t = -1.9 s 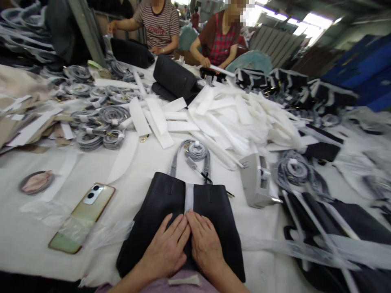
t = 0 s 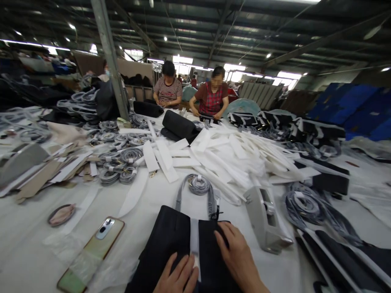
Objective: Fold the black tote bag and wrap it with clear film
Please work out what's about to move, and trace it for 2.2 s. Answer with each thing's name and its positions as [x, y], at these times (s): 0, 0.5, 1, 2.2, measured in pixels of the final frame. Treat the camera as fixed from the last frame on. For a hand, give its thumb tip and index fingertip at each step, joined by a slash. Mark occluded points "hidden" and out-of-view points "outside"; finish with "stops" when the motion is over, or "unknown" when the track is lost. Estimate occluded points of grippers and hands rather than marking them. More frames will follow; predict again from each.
black tote bag: [183, 254] [185, 248] [186, 243] [172, 243]
long white foam sheet: [134, 192] [134, 192] [131, 189] [154, 222]
left hand: [191, 280]/[197, 269] [148, 213]/[144, 198] [127, 204]/[126, 198] [133, 271]/[125, 292]

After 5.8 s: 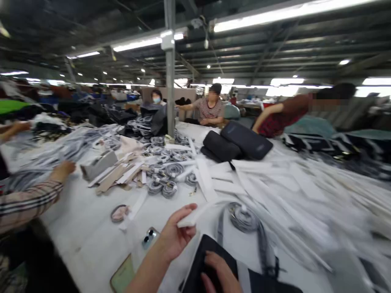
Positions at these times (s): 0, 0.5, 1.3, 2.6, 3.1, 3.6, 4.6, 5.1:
black tote bag: [235, 273] outside outside outside outside outside outside outside
white foam sheet: [205, 212] outside outside outside outside outside outside outside
left hand: [192, 208]/[195, 205] outside outside outside outside outside outside outside
right hand: [224, 280]/[222, 266] outside outside outside outside outside outside outside

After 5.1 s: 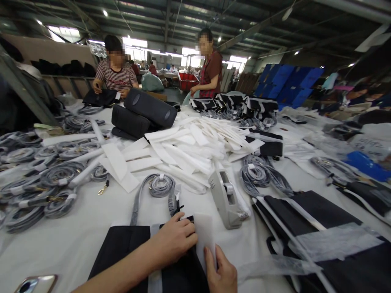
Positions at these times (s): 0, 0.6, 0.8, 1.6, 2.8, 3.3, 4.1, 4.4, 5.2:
black tote bag: [150, 260] [146, 258] [145, 258] [148, 278] outside outside outside outside outside
clear film strip: [260, 268] [260, 268] [260, 268] [260, 268] [260, 268] [260, 268] [260, 268] [260, 268] [269, 290]
left hand: [196, 251]/[193, 243] [182, 244]/[188, 245] [188, 255]/[192, 237] [206, 244]/[203, 242] outside outside outside outside outside
right hand: [206, 249]/[205, 254] [202, 249]/[199, 256] [201, 248]/[198, 255] [205, 268]/[203, 253] unknown

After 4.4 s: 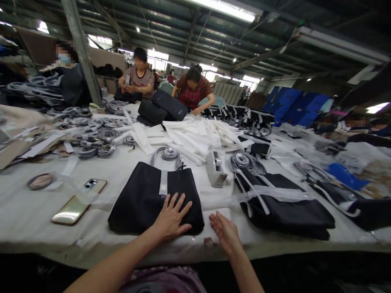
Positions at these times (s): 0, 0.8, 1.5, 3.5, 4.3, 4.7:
black tote bag: [156, 199] [156, 199] [156, 199] [159, 196] [158, 193] [159, 191]
clear film strip: [223, 202] [231, 197] [243, 194] hidden [184, 193] [182, 193]
left hand: [190, 225]/[192, 203] [190, 225]/[193, 204] [189, 225]/[193, 203] [189, 221]/[190, 198] [161, 206]/[162, 196] [154, 202]/[156, 190]
right hand: [215, 209]/[215, 211] [227, 192]/[230, 200] [236, 190]/[240, 193] unknown

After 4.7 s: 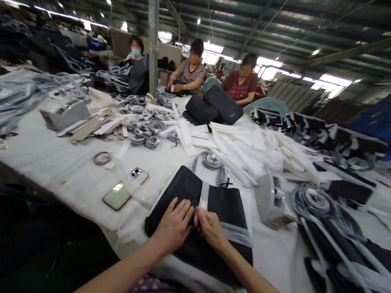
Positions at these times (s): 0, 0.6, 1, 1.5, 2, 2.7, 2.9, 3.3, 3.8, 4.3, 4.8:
clear film strip: [231, 233] [216, 230] [207, 227] [201, 223] [218, 230] [219, 226] [219, 226] [222, 227] [195, 215] [203, 221] [203, 220]
left hand: [190, 224]/[194, 210] [188, 215]/[189, 213] [187, 213]/[188, 214] [184, 211]/[186, 215] [185, 209]/[186, 214] [160, 185]/[161, 188] [151, 175]/[154, 176] [159, 180]/[166, 178] [190, 217]/[195, 204] [192, 224]/[208, 211] [199, 224]/[209, 212]
right hand: [196, 207]/[195, 227] [185, 236]/[184, 231] [233, 225]/[229, 218] [226, 231]/[212, 218] [194, 237]/[186, 219] [191, 233]/[185, 216] [191, 232]/[185, 215] [191, 233]/[185, 215] [190, 238]/[185, 218] [192, 243]/[186, 231] [210, 229]/[200, 225]

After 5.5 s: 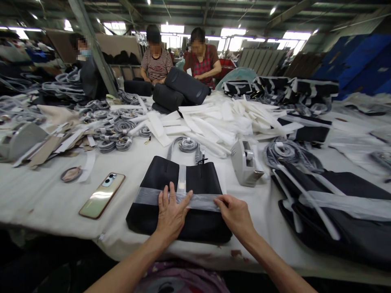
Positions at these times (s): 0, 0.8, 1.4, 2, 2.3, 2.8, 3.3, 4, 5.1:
clear film strip: [182, 199] [178, 197] [178, 198] stops
small piece of clear tape: hidden hidden hidden hidden [258, 169] [264, 185] [259, 195] [217, 201] [226, 202]
left hand: [184, 206]/[192, 190] [213, 224]/[215, 199] [216, 224]/[218, 202] stops
right hand: [216, 198]/[215, 202] [216, 195]/[220, 199] [220, 218]/[214, 201] [260, 161]/[258, 168] [257, 161]/[259, 166] [264, 183]/[266, 185] [260, 186]/[259, 196] [217, 200]/[226, 209] [227, 203]/[229, 195]

